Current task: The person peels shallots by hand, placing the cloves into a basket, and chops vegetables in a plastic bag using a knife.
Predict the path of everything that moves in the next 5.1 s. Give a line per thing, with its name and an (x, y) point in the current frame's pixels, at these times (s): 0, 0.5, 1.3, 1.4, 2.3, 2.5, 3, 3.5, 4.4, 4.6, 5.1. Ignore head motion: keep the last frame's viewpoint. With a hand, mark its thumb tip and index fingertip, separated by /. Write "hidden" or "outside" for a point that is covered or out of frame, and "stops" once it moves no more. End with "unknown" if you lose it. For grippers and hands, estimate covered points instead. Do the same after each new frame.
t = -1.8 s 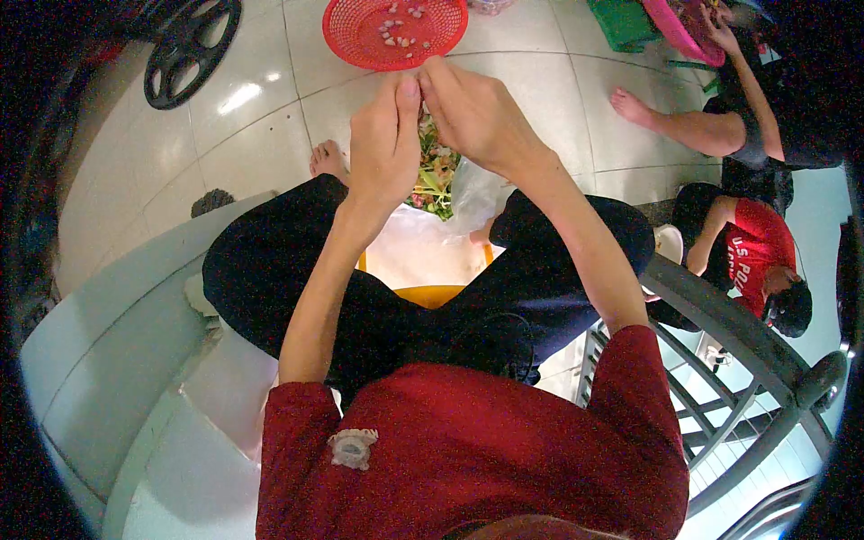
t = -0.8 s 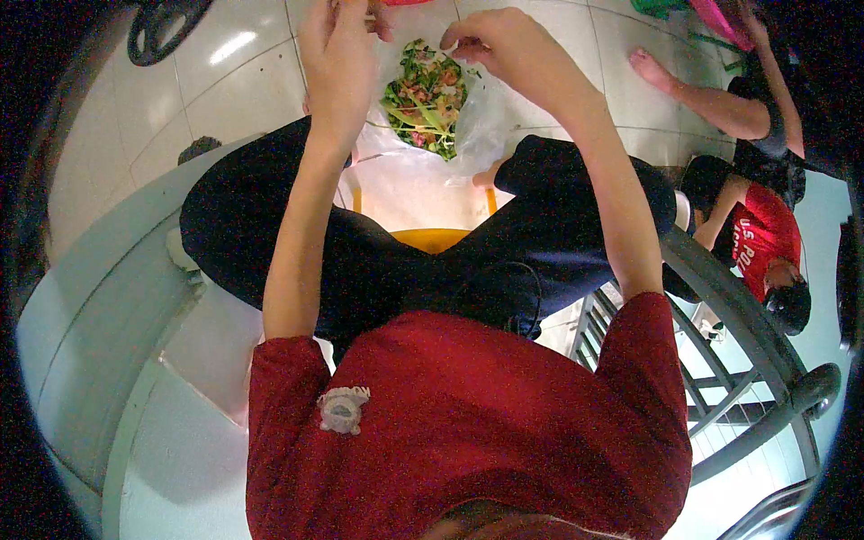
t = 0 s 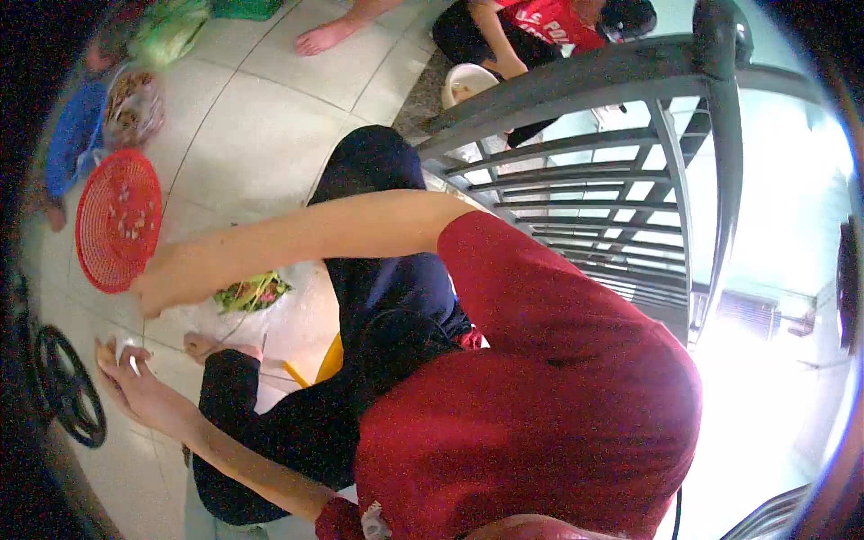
small pale yellowish shallot: (104, 355) (128, 332) (135, 312) (129, 312) (130, 305) (132, 322) hidden hidden (177, 313) (191, 286) hidden
large knife with wooden handle: hidden hidden hidden hidden hidden hidden hidden (506, 22) (471, 62) (294, 111) (257, 247)
left hand: (107, 364)/(103, 336) (122, 341)/(127, 321) (133, 321)/(137, 297) (126, 323)/(131, 295) (128, 313)/(128, 292) (134, 330)/(132, 311) (152, 353)/(151, 347) (147, 352)/(145, 345) (170, 317)/(167, 306) (186, 286)/(185, 290) (217, 256)/(213, 260)
right hand: (168, 307)/(160, 309) (164, 314)/(160, 305) (149, 252)/(127, 245) (142, 251)/(124, 244) (478, 66)/(480, 62) (475, 82)/(475, 77) (486, 83)/(484, 83) (458, 39)/(481, 31) (490, 78)/(446, 98) (328, 133)/(316, 141) (262, 257)/(270, 246)

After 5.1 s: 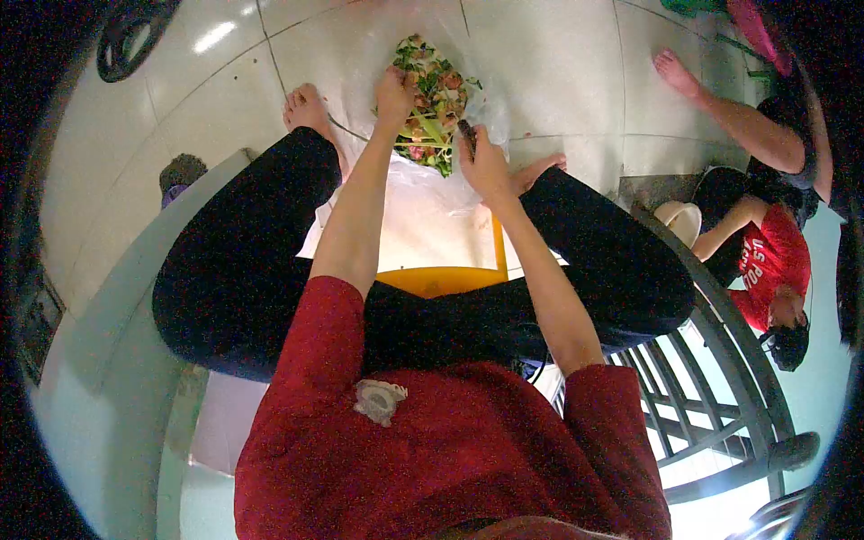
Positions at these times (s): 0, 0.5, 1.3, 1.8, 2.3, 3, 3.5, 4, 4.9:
large knife with wooden handle: (463, 124) (439, 122) (441, 117) (444, 122) (443, 95) (487, 130) (759, 262) (553, 122) (529, 106)
left hand: (411, 77)/(402, 74) (401, 85)/(396, 74) (405, 86)/(401, 81) (408, 91)/(403, 80) (410, 83)/(407, 78) (394, 90)/(384, 89) (390, 102)/(383, 102) (405, 106)/(397, 105) (437, 81)/(426, 74)
right hand: (459, 138)/(472, 137) (451, 145)/(462, 156) (461, 148)/(463, 160) (451, 143)/(454, 132) (464, 113)/(471, 140) (491, 148)/(503, 154) (739, 286)/(728, 260) (579, 152)/(585, 137) (657, 124)/(648, 106)

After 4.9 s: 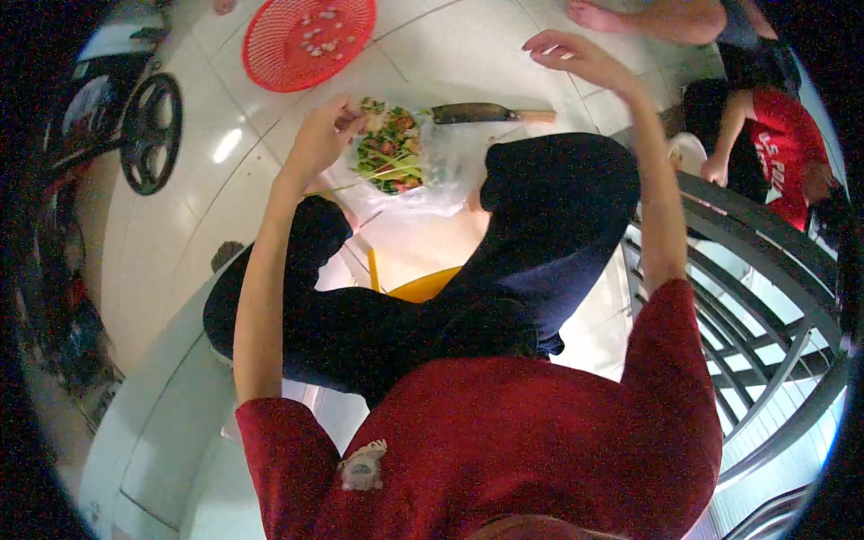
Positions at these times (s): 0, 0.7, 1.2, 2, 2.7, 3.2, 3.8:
small pale yellowish shallot: (348, 108) (212, 112) (193, 91) (155, 113) (208, 93) stops
left hand: (359, 120)/(351, 119) (209, 122)/(206, 121) (192, 109)/(189, 85) (149, 126)/(153, 96) (213, 110)/(200, 95) (214, 108)/(209, 94) (209, 108)/(209, 100)
right hand: (537, 60)/(527, 52) (214, 114)/(225, 112) (207, 87)/(212, 86) (289, 116)/(289, 107) (240, 83)/(217, 64) (243, 87)/(221, 78) (246, 92)/(224, 85)

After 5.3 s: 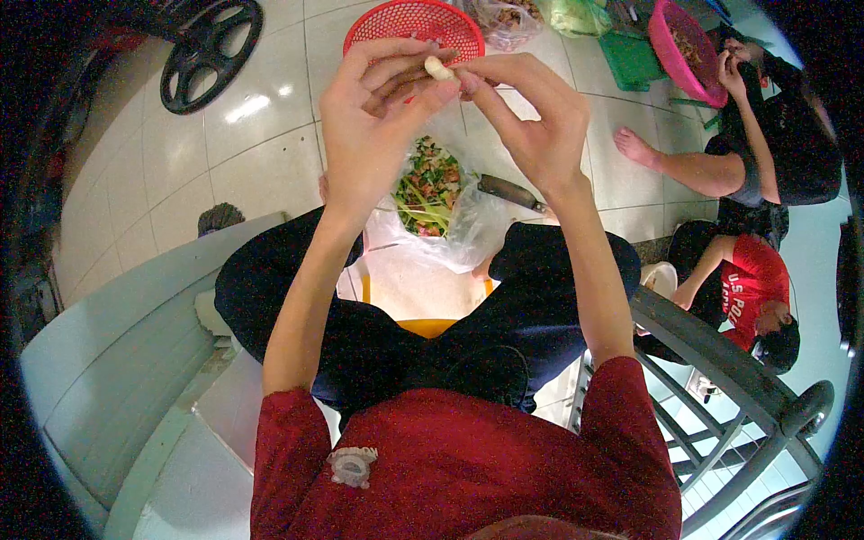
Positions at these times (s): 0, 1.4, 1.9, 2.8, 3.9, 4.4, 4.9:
small pale yellowish shallot: (439, 69) (447, 66) (447, 72) (454, 71) (454, 71) (461, 85) (464, 81)
left hand: (448, 88)/(431, 43) (451, 89)/(446, 51) (449, 90)/(446, 54) (456, 91)/(454, 56) (450, 85)/(454, 63) (458, 99)/(463, 73) (456, 94)/(463, 70)

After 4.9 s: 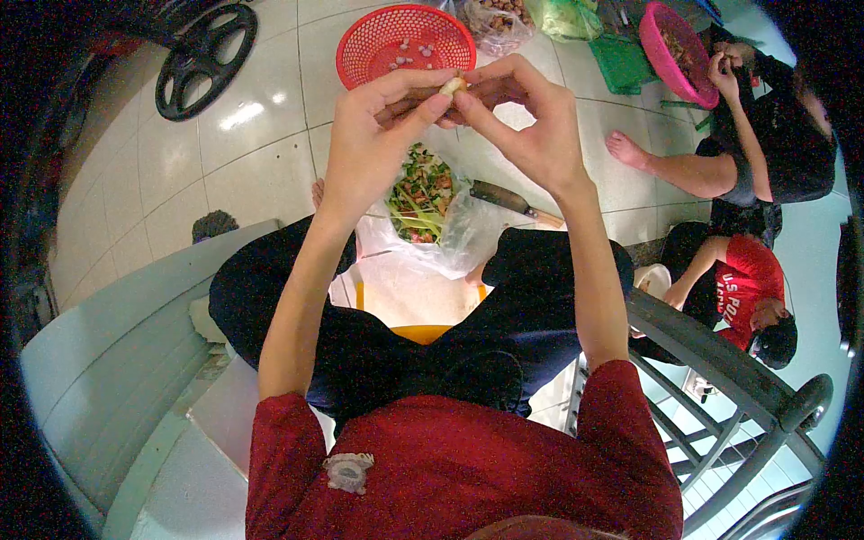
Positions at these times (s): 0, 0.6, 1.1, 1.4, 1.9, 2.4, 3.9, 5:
small pale yellowish shallot: (454, 86) (442, 80) (443, 82) (442, 80) (447, 88) (445, 87) (445, 87) (362, 49)
left hand: (446, 99)/(453, 76) (443, 96)/(443, 73) (441, 93)/(441, 67) (437, 87)/(440, 69) (444, 102)/(444, 83) (434, 88)/(442, 68) (447, 95)/(446, 71) (345, 51)/(361, 41)
right hand: (461, 103)/(469, 81) (462, 101)/(472, 79) (461, 105)/(462, 87) (463, 105)/(466, 82) (461, 114)/(460, 91) (463, 108)/(468, 90) (469, 98)/(477, 81) (426, 179)/(425, 169)

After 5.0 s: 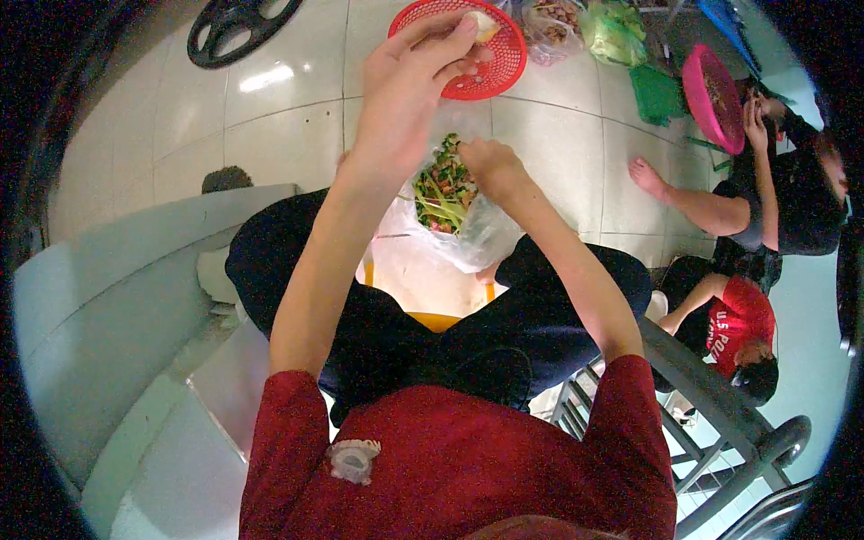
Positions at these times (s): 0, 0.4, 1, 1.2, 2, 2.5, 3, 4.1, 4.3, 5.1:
small pale yellowish shallot: (482, 26) hidden hidden hidden (527, 63) (530, 84) (527, 81) (531, 82) (529, 86) (519, 64)
left hand: (471, 21)/(477, 17) (450, 22)/(468, 20) (440, 21)/(462, 19) (447, 21)/(465, 16) (529, 84)/(518, 54) (533, 100)/(530, 78) (530, 89)/(528, 72) (531, 89)/(513, 71) (528, 88)/(511, 74) (511, 66)/(505, 57)
right hand: (470, 169)/(470, 159) (470, 182)/(468, 164) (468, 175)/(470, 167) (460, 172)/(472, 163) (540, 91)/(543, 75) (539, 98)/(544, 82) (541, 92)/(542, 78) (543, 86)/(542, 72) (541, 88)/(533, 76) (554, 78)/(545, 72)

